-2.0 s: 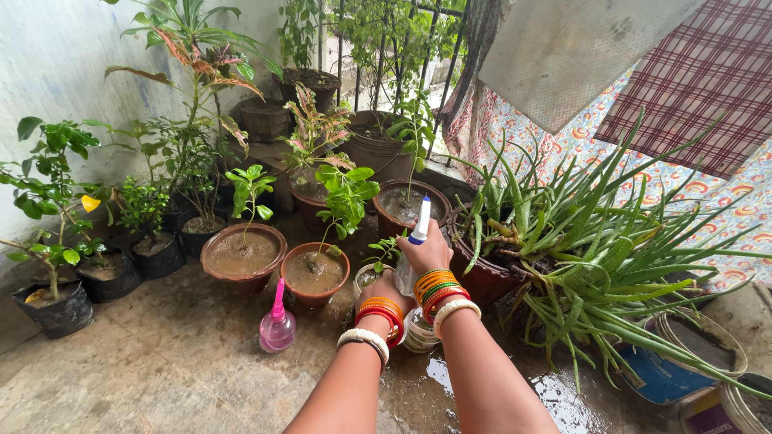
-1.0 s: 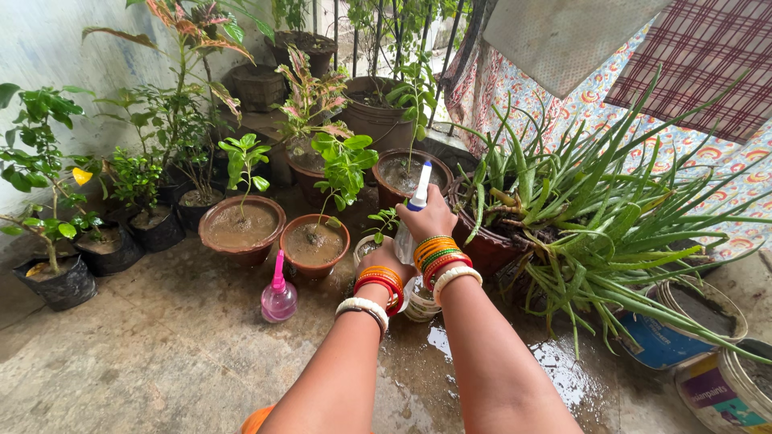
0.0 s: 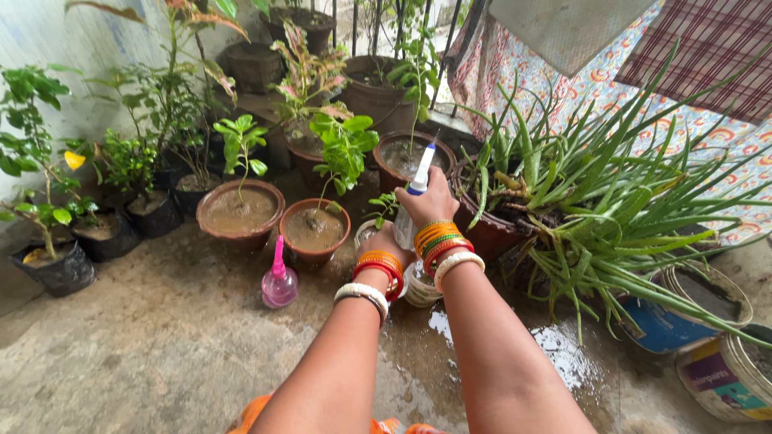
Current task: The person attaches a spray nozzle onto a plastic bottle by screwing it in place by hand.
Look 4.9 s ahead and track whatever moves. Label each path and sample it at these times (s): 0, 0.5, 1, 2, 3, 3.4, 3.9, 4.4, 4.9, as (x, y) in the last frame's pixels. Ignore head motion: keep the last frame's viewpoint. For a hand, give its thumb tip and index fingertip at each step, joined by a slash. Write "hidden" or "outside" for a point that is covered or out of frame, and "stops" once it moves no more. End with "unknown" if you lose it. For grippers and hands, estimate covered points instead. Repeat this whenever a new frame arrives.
right hand: (398, 190)/(426, 169) (398, 193)/(426, 173) (394, 200)/(422, 178) (398, 193)/(422, 176) (388, 193)/(412, 177) (390, 196)/(412, 182) (393, 198)/(415, 184) stops

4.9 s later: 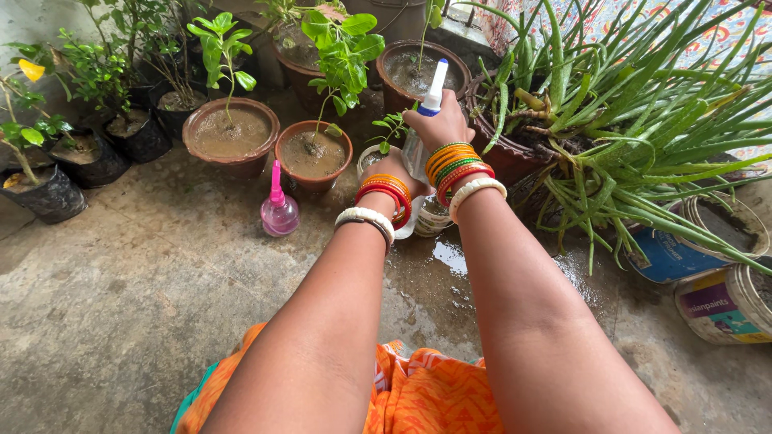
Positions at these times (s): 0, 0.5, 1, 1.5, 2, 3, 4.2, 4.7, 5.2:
clear spray bottle with white and blue nozzle: (414, 152) (413, 152) (414, 151) (414, 149) (414, 148) (413, 149) (415, 145) (440, 146) (447, 150)
left hand: (430, 194)/(397, 163) (430, 194)/(395, 163) (432, 192)/(399, 164) (431, 192)/(400, 164) (431, 191)/(397, 161) (431, 191)/(396, 161) (430, 186)/(401, 159) (454, 191)/(420, 156) (463, 200)/(425, 165)
right hand: (406, 115)/(435, 97) (406, 114)/(432, 100) (405, 113)/(431, 98) (406, 114)/(431, 100) (406, 113)/(431, 99) (405, 112)/(432, 96) (405, 107)/(437, 87) (433, 98)/(463, 79) (438, 103)/(466, 90)

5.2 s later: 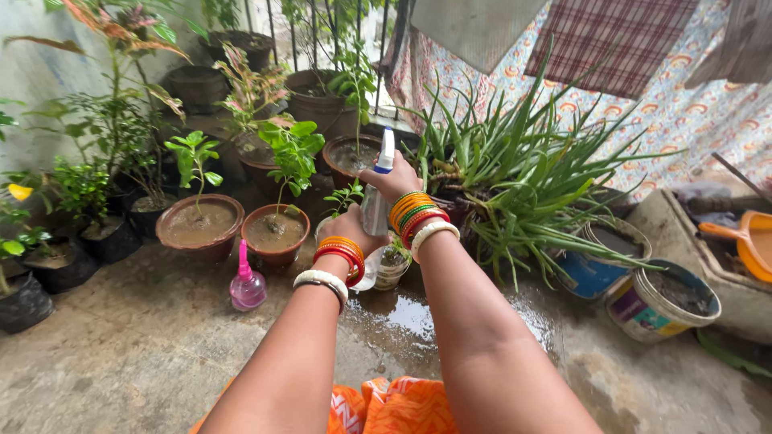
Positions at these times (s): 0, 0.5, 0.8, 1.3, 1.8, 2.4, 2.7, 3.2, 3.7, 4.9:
clear spray bottle with white and blue nozzle: (374, 207) (416, 219) (424, 225) (438, 240) (436, 240) (433, 232) (425, 229) (423, 232) (422, 237) (435, 242)
left hand: (391, 242)/(359, 221) (423, 255)/(399, 224) (434, 261)/(407, 230) (448, 268)/(426, 243) (449, 266)/(428, 245) (444, 262)/(418, 238) (440, 256)/(414, 234) (437, 259)/(413, 239) (435, 263)/(412, 240) (446, 269)/(423, 244)
right hand: (362, 175)/(383, 163) (413, 183)/(436, 176) (415, 192)/(439, 178) (432, 210)/(450, 202) (430, 208)/(454, 196) (426, 198)/(445, 188) (417, 195)/(440, 184) (416, 202)/(436, 197) (416, 208)/(434, 197) (434, 214)/(458, 210)

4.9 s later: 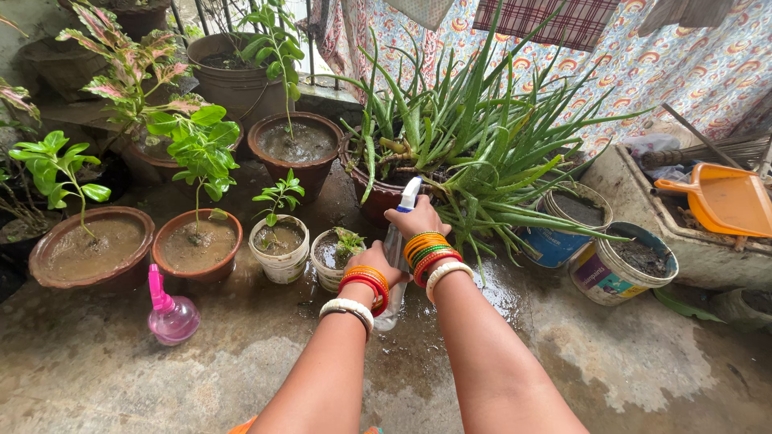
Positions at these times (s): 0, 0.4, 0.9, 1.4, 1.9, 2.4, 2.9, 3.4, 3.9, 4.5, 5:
clear spray bottle with white and blue nozzle: (393, 247) (395, 247) (405, 247) (420, 247) (422, 247) (421, 237) (436, 235) (448, 247) (456, 248) (454, 249) (454, 256)
left hand: (410, 279)/(379, 251) (413, 279)/(382, 252) (422, 277)/(393, 252) (436, 277)/(409, 248) (438, 277)/(411, 247) (432, 258)/(409, 224) (440, 261)/(424, 227) (453, 283)/(434, 236) (457, 290)/(437, 249) (458, 281)/(438, 258) (462, 291)/(438, 265)
right hand: (389, 216)/(416, 205) (392, 216)/(419, 206) (403, 213)/(442, 204) (418, 210)/(455, 203) (421, 212)/(451, 205) (427, 196)/(462, 183) (443, 191)/(478, 182) (448, 195)/(482, 176) (472, 194)/(498, 185) (466, 206)/(495, 199) (462, 214)/(491, 210)

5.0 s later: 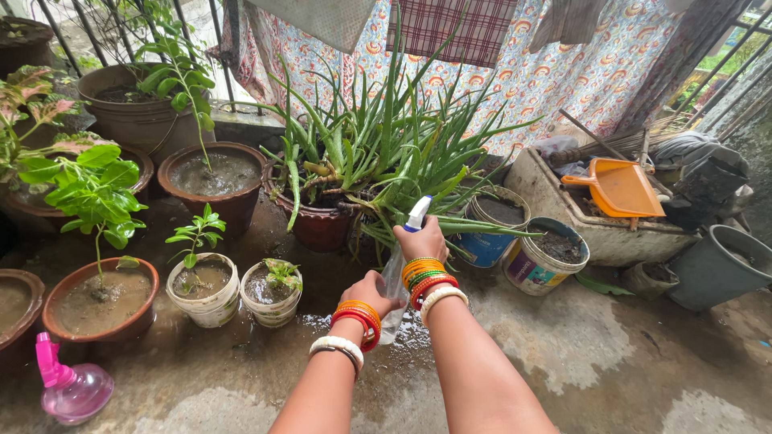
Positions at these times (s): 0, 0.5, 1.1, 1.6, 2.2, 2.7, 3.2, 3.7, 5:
clear spray bottle with white and blue nozzle: (393, 271) (386, 276) (373, 279) (378, 281) (360, 250) (347, 250) (332, 253) (325, 256) (313, 251)
left hand: (404, 304)/(379, 282) (396, 310)/(370, 288) (383, 310)/(354, 287) (388, 312)/(361, 290) (373, 282)/(342, 263) (358, 291)/(327, 265) (343, 293)/(312, 267) (339, 288)/(309, 270) (334, 268)/(304, 259)
right hand: (396, 229)/(423, 221) (388, 235)/(413, 228) (374, 238)/(405, 236) (381, 238)/(415, 237) (354, 206)/(385, 186) (342, 204)/(361, 186) (325, 207)/(349, 190) (315, 213)/(335, 193) (293, 213)/(315, 186)

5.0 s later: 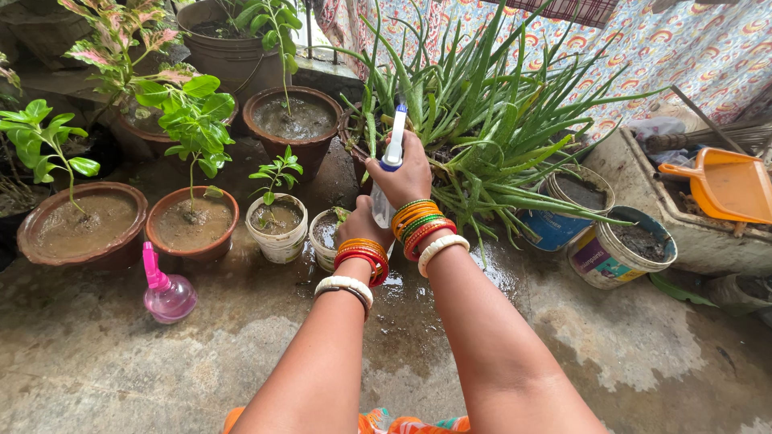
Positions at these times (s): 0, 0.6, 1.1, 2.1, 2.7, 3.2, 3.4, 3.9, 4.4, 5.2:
clear spray bottle with white and blue nozzle: (382, 203) (386, 206) (380, 208) (377, 198) (406, 203) (412, 208) (408, 209) (380, 209) (370, 208) (386, 221)
left hand: (400, 223)/(371, 210) (407, 234)/(376, 214) (400, 240)/(371, 218) (398, 221)/(366, 201) (426, 225)/(398, 207) (429, 234)/(405, 211) (422, 239)/(398, 211) (394, 237)/(369, 205) (382, 229)/(361, 194) (402, 245)/(378, 216)
right hand: (369, 161)/(393, 137) (376, 165)/(398, 149) (370, 170)/(388, 154) (364, 158)/(385, 138) (397, 159)/(421, 142) (407, 165)/(437, 143) (400, 165)/(438, 139) (367, 169)/(400, 136) (353, 165)/(386, 132) (380, 182)/(401, 162)

